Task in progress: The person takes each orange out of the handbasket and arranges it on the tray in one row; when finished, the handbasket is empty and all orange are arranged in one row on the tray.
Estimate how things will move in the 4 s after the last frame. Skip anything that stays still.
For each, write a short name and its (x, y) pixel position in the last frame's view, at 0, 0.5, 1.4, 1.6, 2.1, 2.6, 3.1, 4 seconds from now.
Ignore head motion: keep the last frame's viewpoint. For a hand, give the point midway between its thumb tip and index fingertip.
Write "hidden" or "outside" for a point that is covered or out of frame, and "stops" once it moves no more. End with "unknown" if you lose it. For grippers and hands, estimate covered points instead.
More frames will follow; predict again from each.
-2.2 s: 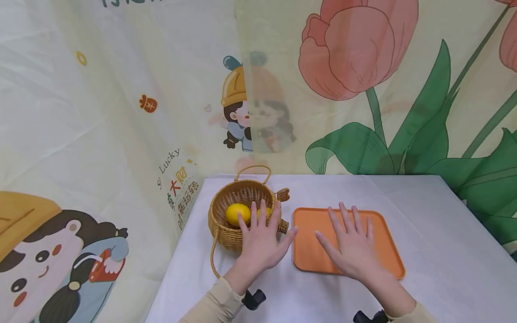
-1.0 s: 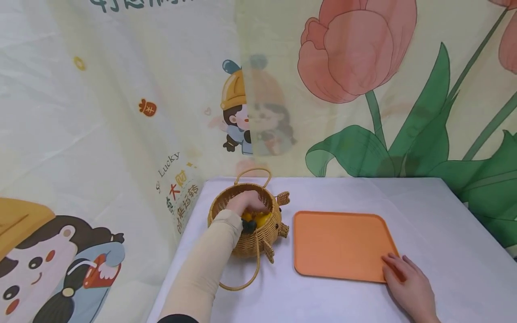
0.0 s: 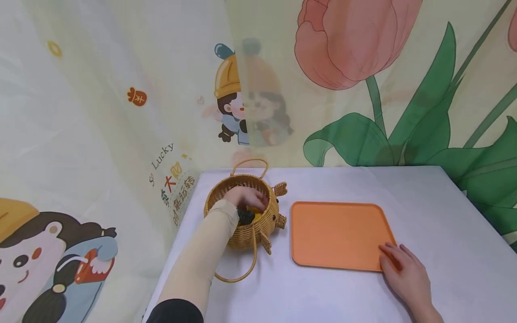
yellow orange: (255, 214) (253, 209) (254, 208) (252, 198) (278, 173) (337, 202) (346, 209) (349, 205)
left hand: (266, 210) (262, 206) (263, 203) (262, 196) (283, 166) (339, 197) (348, 204) (351, 201)

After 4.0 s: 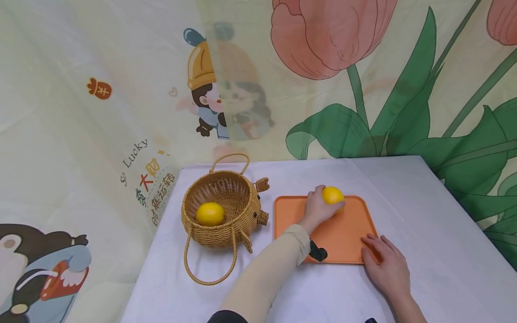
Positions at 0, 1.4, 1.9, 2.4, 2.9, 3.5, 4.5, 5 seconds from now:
left hand: (334, 195) (337, 196) (333, 195) (333, 199) (271, 176) (232, 162) (220, 197) (219, 208)

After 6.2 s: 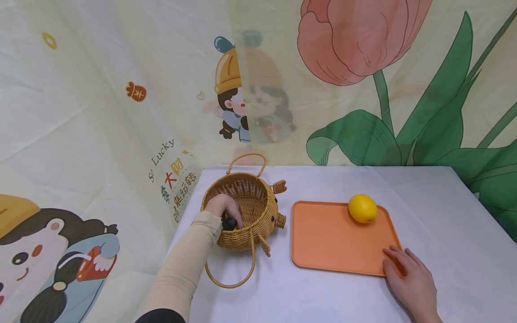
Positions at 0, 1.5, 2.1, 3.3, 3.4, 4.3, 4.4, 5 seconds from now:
yellow orange: hidden (246, 201) (245, 203) (290, 198) (302, 202) (319, 208) (318, 208) (315, 204)
left hand: (241, 227) (253, 197) (253, 200) (299, 193) (310, 196) (323, 198) (320, 197) (317, 196)

